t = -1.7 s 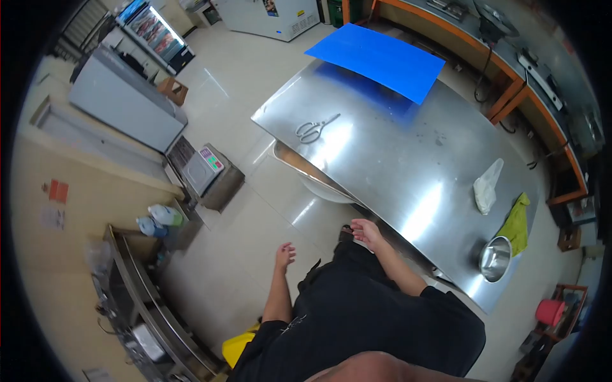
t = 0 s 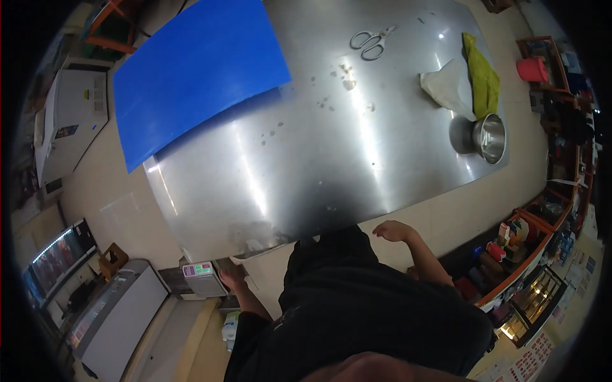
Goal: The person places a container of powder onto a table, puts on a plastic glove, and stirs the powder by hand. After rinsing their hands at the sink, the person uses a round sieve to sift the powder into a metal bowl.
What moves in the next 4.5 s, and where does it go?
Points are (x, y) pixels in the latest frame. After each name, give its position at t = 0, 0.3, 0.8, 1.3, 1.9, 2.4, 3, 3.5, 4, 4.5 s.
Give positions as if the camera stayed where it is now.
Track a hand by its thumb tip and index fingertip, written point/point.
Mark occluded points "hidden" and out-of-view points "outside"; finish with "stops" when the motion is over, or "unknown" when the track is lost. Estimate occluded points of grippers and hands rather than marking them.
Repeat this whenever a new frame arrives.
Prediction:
rectangular steel pan of orange powder: (263, 251) (259, 249) (280, 260) (261, 297) (251, 310) (304, 227) (301, 220) (300, 217) (301, 212) (310, 208)
clear plastic bag with orange powder: hidden hidden (248, 356) (248, 356) (248, 356) (248, 356) (296, 295) (293, 340) (307, 330) (338, 326)
left hand: (220, 271)/(222, 264) (223, 248)/(227, 246) (234, 288)/(241, 284) (240, 337)/(246, 332) (219, 345)/(224, 339) (235, 289)/(244, 288) stops
right hand: (375, 229)/(372, 230) (349, 218)/(348, 209) (346, 249)/(349, 252) (312, 274)/(322, 278) (335, 315)/(332, 309) (413, 222)/(416, 218) (306, 276)/(314, 269) (317, 291)/(322, 287) (329, 298)/(328, 299) (373, 286)/(369, 287)

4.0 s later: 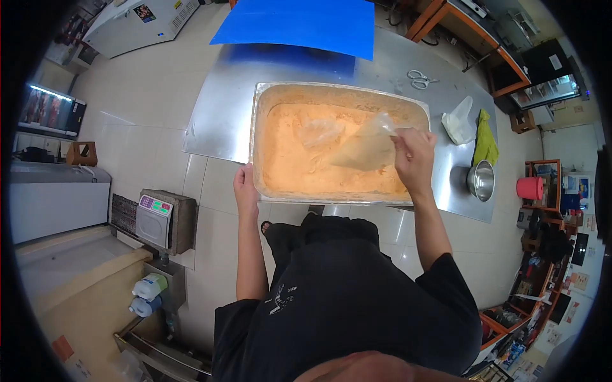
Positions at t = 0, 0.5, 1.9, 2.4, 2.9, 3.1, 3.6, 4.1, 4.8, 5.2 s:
clear plastic bag with orange powder: (368, 144) (410, 134) (442, 107) stops
clear plastic glove: (320, 132) (320, 132) (311, 132) (318, 131) (325, 137) (346, 127) (335, 130) (349, 132) (360, 136) (358, 139)
left hand: (249, 163)/(257, 169) (249, 164)/(257, 170) (276, 159)/(261, 151) (327, 141)/(322, 138) (335, 158)/(336, 154) (338, 157)/(337, 154) (345, 148)/(344, 139) (354, 165)/(350, 160) (361, 170)/(358, 169) (351, 177)/(351, 171)
right hand: (388, 138)/(389, 136) (432, 119)/(430, 117) (329, 135)/(330, 132) (340, 152)/(337, 139) (334, 141)/(330, 136) (348, 133)/(344, 127) (323, 156)/(320, 138) (370, 137)/(347, 127) (379, 119)/(358, 112) (348, 122)/(348, 112)

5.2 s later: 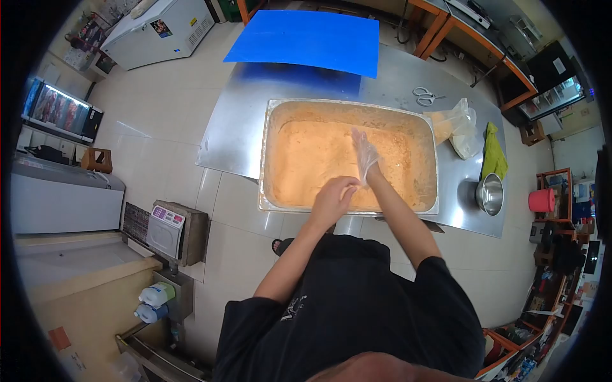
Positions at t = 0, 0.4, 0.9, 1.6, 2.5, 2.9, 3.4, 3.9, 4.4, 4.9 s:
left hand: (355, 190)/(355, 184) (265, 163)/(262, 155) (264, 164)/(263, 155) (263, 163)/(259, 149) (267, 156)/(263, 142) (266, 149)/(265, 135) (270, 144)/(268, 131) (270, 146)/(266, 134) (280, 149)/(279, 142) (277, 147)/(269, 131)
right hand: (354, 138)/(355, 129) (348, 139)/(367, 129) (310, 166)/(313, 143) (334, 149)/(343, 134) (309, 143)/(317, 124) (291, 155)/(292, 148) (317, 169)/(316, 143) (296, 125)/(291, 114) (335, 126)/(331, 121) (340, 135)/(341, 137)

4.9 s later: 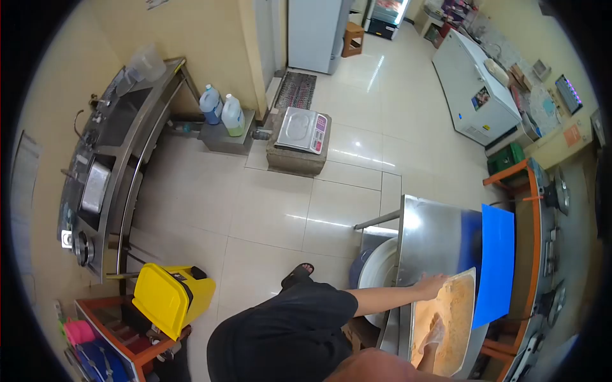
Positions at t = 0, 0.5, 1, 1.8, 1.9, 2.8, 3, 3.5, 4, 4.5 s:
left hand: (438, 286)/(448, 276) (440, 285)/(450, 274) (444, 286)/(451, 277) (447, 287)/(453, 279) (447, 287)/(453, 278) (445, 287)/(452, 278) (445, 287)/(451, 276) (372, 261)/(374, 254) (185, 311)/(187, 312) (171, 261)/(172, 255)
right hand: (436, 320)/(431, 318) (411, 333)/(410, 337) (430, 326)/(426, 326) (408, 336)/(423, 323) (414, 324)/(429, 313) (416, 331)/(435, 308) (432, 316)/(443, 294) (443, 313)/(445, 315) (386, 270)/(387, 272) (324, 168)/(327, 169)

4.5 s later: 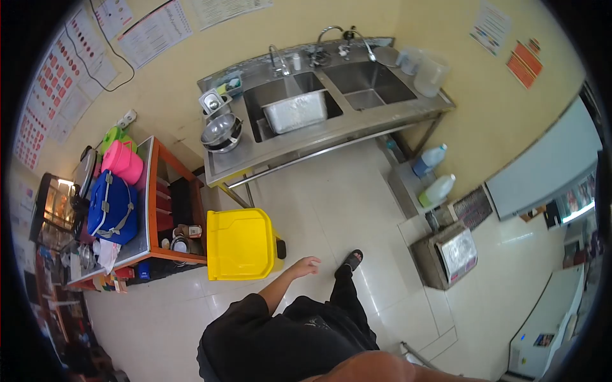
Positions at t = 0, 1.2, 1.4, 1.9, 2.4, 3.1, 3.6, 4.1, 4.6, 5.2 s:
chrome faucet with flexible neck: (277, 59) (281, 71) (282, 74) (282, 76) (283, 79) (280, 81) (283, 59) (283, 59) (283, 59) (277, 75)
left hand: (316, 267)/(320, 262) (281, 71)/(280, 67) (283, 73)/(283, 68) (284, 74)/(283, 71) (284, 73)/(283, 72) (280, 68)/(281, 64) (264, 59)/(263, 53) (408, 92)/(412, 88) (283, 34)/(280, 30) (282, 67)/(277, 65)
right hand: (481, 350)/(479, 348) (486, 85)/(492, 86) (488, 85)/(493, 87) (494, 90)/(497, 91) (488, 85)/(492, 86) (493, 92)/(497, 90) (489, 281)/(485, 288) outside (468, 309)/(467, 317) (458, 114)/(465, 116)

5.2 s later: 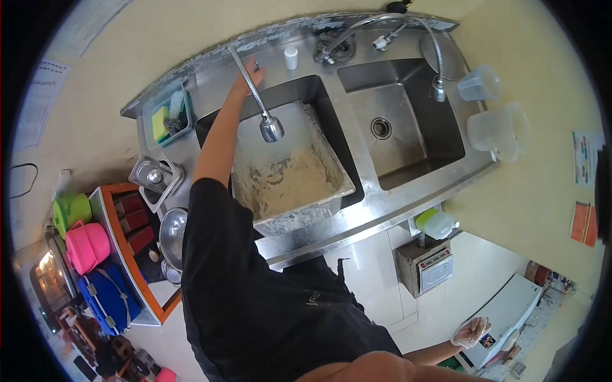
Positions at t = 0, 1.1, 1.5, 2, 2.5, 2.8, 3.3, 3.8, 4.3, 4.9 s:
chrome faucet with flexible neck: (252, 92) (249, 95) (257, 105) hidden hidden hidden hidden hidden hidden hidden
left hand: (261, 67)/(252, 56) (259, 114)/(268, 109) (214, 115)/(210, 96) (418, 343)/(425, 339) outside outside outside outside outside outside
right hand: (481, 324)/(482, 329) (492, 307)/(491, 315) (463, 349)/(462, 352) outside outside outside outside outside outside outside

